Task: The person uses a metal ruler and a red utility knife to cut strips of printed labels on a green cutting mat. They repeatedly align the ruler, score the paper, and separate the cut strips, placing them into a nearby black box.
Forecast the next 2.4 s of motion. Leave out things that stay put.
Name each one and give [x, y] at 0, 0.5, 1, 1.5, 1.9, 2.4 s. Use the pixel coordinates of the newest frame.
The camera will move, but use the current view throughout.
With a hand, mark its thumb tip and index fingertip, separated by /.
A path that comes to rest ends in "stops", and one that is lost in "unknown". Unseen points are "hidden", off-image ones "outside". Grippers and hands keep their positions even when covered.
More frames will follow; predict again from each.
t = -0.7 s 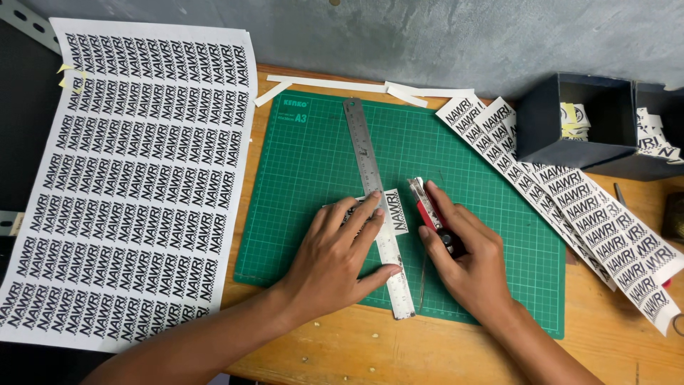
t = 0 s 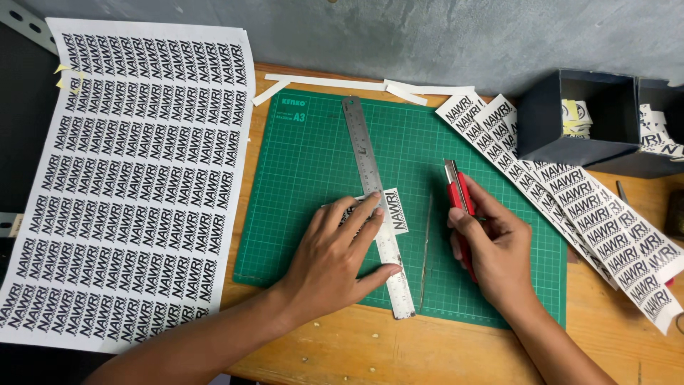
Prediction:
red utility knife: [462, 211] [463, 208] [445, 210] [408, 225] [403, 223] [403, 231]
left hand: [399, 266]/[382, 214] [400, 267]/[380, 218] [391, 266]/[379, 219] [391, 269]/[376, 218] [389, 270]/[377, 221] [395, 267]/[376, 227]
right hand: [456, 211]/[460, 174] [459, 214]/[455, 167] [439, 218]/[440, 177] [401, 235]/[398, 193] [401, 235]/[395, 195] [412, 247]/[395, 197]

